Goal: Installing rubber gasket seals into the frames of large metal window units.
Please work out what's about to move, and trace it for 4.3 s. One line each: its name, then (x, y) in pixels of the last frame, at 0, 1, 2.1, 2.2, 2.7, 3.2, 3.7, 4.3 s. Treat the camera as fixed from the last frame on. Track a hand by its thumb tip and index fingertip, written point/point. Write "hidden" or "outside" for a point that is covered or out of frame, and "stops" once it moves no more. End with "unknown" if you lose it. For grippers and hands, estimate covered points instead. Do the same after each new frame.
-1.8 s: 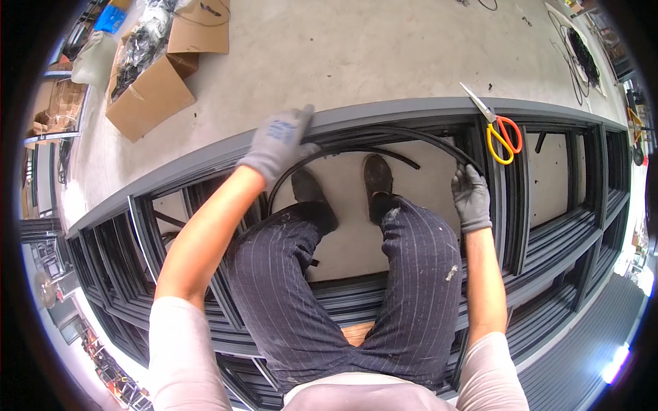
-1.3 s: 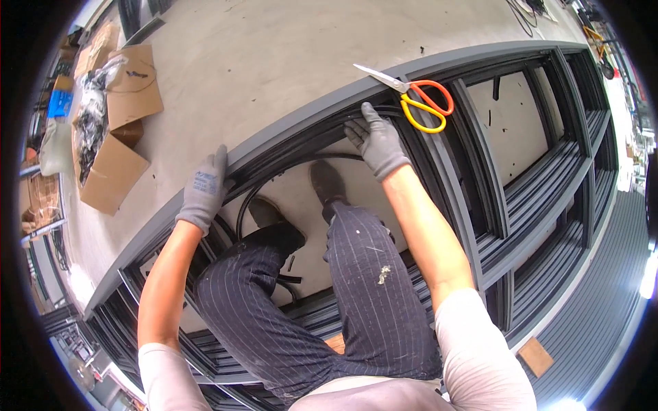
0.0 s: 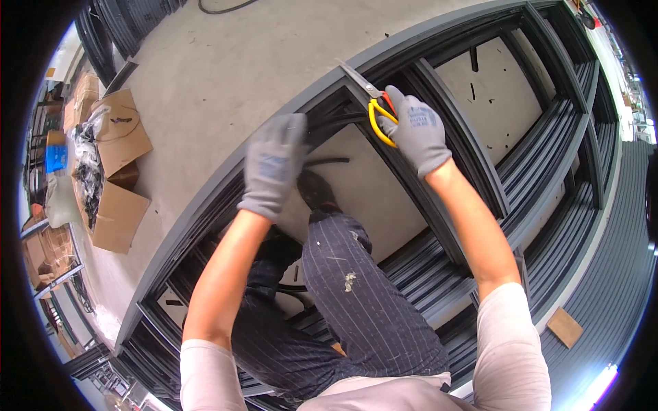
scissors with yellow and orange handles: (376, 103) (407, 112) (377, 204) (377, 204) (370, 198) (379, 200) (379, 200) (467, 258)
black rubber gasket strip: (319, 123) (339, 107) (342, 140) (342, 139) (335, 135) (345, 137) (344, 145) (336, 147)
left hand: (303, 150)/(298, 119) (341, 105)/(329, 102) (336, 148)/(335, 144) (336, 149)/(336, 145) (331, 145)/(337, 137) (339, 148)/(342, 139) (341, 158)/(345, 151) (334, 153)/(346, 148)
right hand: (385, 122)/(391, 93) (402, 138)/(423, 110) (355, 216)/(364, 197) (355, 216)/(365, 196) (348, 213)/(362, 187) (355, 214)/(371, 194) (356, 214)/(372, 194) (455, 264)/(468, 261)

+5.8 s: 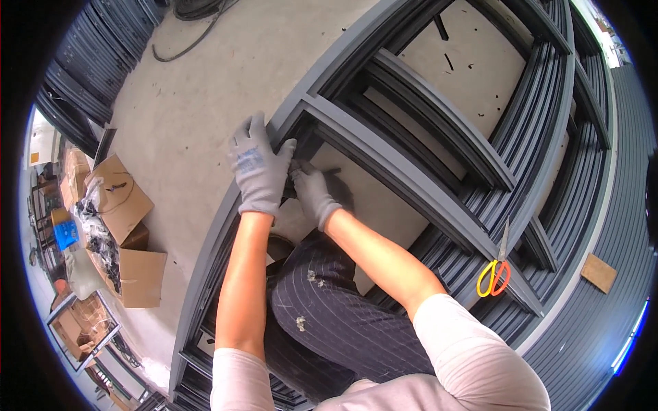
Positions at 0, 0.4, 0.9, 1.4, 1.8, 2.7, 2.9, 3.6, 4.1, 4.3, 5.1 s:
black rubber gasket strip: (290, 177) (284, 178) (284, 186) (306, 182) (306, 181) (278, 187) (275, 190) (278, 192) (289, 188) (272, 194) (258, 208)
left hand: (287, 143)/(265, 122) (293, 136)/(269, 121) (299, 138)/(278, 116) (294, 128)/(302, 111) (302, 125)/(305, 104) (298, 135)/(274, 120) (294, 135)/(272, 121) (298, 134)/(271, 123) (304, 122)/(274, 126) (291, 123)/(271, 124) (248, 218)/(228, 195)
right hand: (288, 166)/(282, 164) (282, 168)/(276, 163) (290, 173)/(285, 167) (297, 192)/(292, 188) (298, 191)/(295, 189) (283, 166)/(274, 171) (279, 169)/(271, 173) (282, 159)/(283, 160) (288, 152)/(291, 158) (280, 161)/(280, 171) (282, 164)/(280, 170)

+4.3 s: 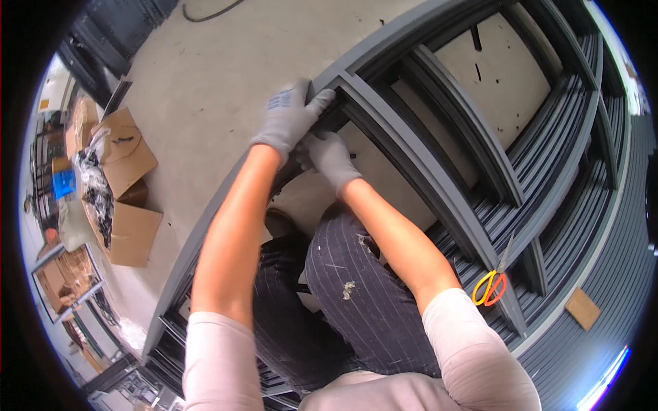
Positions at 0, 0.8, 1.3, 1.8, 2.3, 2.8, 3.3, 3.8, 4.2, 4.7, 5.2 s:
black rubber gasket strip: (293, 164) (275, 176) (279, 169) (312, 126) stops
left hand: (325, 97)/(302, 95) (260, 186)/(245, 159) (267, 178)/(248, 162) (282, 160)/(260, 152) (315, 129)/(292, 120) (299, 142)/(283, 124) (215, 244)/(200, 231) (222, 247)/(194, 224) (267, 168)/(250, 142) (278, 158)/(255, 134) (273, 149)/(265, 131)
right hand: (305, 133)/(303, 144) (307, 137)/(303, 142) (305, 136)/(303, 138) (350, 121)/(358, 115) (390, 130)/(418, 126) (391, 127)/(419, 125) (394, 122)/(423, 109) (399, 115)/(431, 101) (395, 121)/(425, 109) (394, 122)/(423, 111) (397, 116)/(423, 113)

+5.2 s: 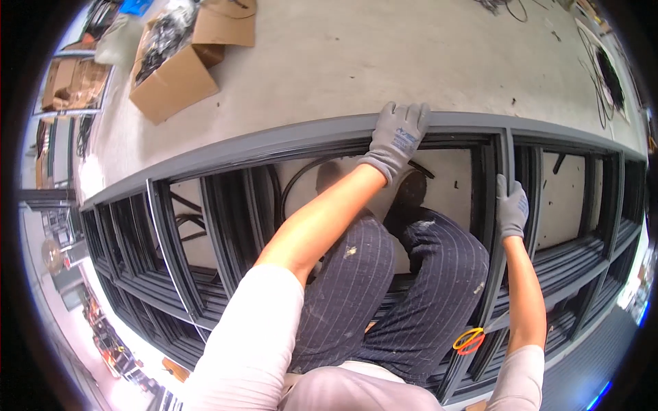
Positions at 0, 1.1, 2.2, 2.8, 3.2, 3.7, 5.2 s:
black rubber gasket strip: (317, 162) (317, 162) (317, 162) (317, 162) (317, 162) (292, 210) (281, 292)
left hand: (409, 125)/(415, 108) (229, 166)/(221, 149) (432, 139)/(427, 117) (267, 228)/(266, 222) (302, 253)/(300, 249) (309, 250)/(307, 248) (289, 319)/(278, 310)
right hand: (500, 178)/(510, 187) (515, 179)/(525, 184) (493, 178)/(507, 188) (501, 174)/(511, 183) (517, 183)/(527, 188) (526, 195)/(535, 200) (474, 314)/(492, 310)

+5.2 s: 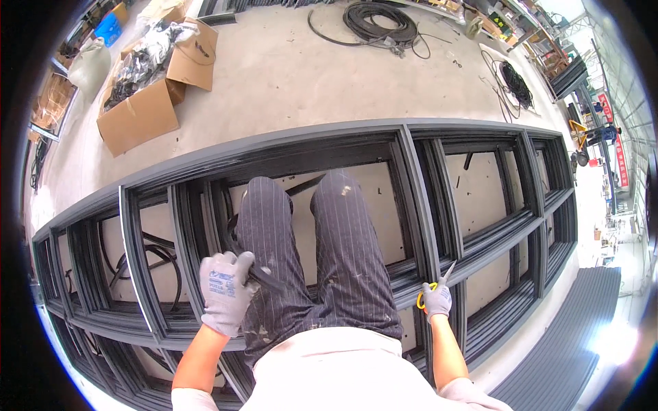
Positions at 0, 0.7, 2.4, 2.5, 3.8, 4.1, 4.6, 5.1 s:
scissors with yellow and orange handles: (434, 290) (433, 290) (148, 169) (144, 172) (248, 349) (283, 304) (305, 315) (298, 316)
black rubber gasket strip: (247, 262) hidden (234, 218) (237, 218) (201, 263) (202, 241) (206, 273) (225, 289)
small wooden board: hidden hidden (336, 350) (341, 346) hidden hidden (250, 115) hidden
right hand: (425, 286)/(441, 281) (430, 287)/(437, 281) (155, 193)/(160, 190) (154, 191)/(159, 189) (265, 338)/(262, 336) (290, 291)/(285, 301) (312, 301)/(304, 308) (300, 305)/(299, 317)

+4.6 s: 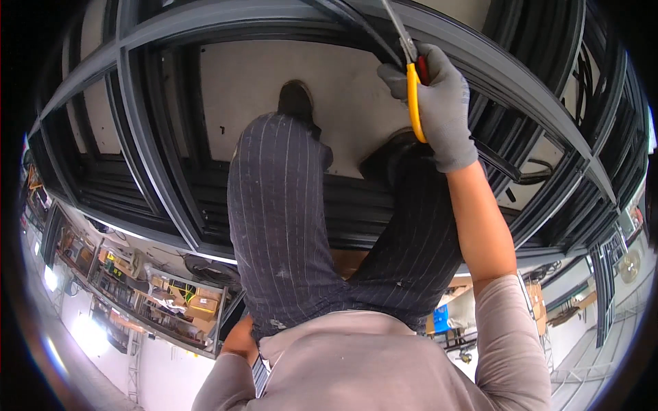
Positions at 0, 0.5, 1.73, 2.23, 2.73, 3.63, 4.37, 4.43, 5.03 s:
scissors with yellow and orange handles: (413, 67) (437, 120) (334, 276) (352, 233) (522, 267) (483, 271) stops
black rubber gasket strip: (483, 152) (492, 179) (163, 263) (197, 146) (214, 132) outside (518, 140) (511, 129) (503, 122)
left hand: (260, 334)/(255, 318) (250, 242)/(249, 243) (78, 358)/(73, 351) (62, 278)/(58, 269) (59, 219)/(57, 203) unknown
right hand: (381, 73)/(402, 55) (414, 108)/(432, 84) (317, 262)/(329, 238) (341, 197)/(361, 189) (520, 248)/(520, 240) (474, 326)/(526, 296) (554, 131)/(559, 124) (544, 126)/(546, 118) (535, 110)/(533, 106)

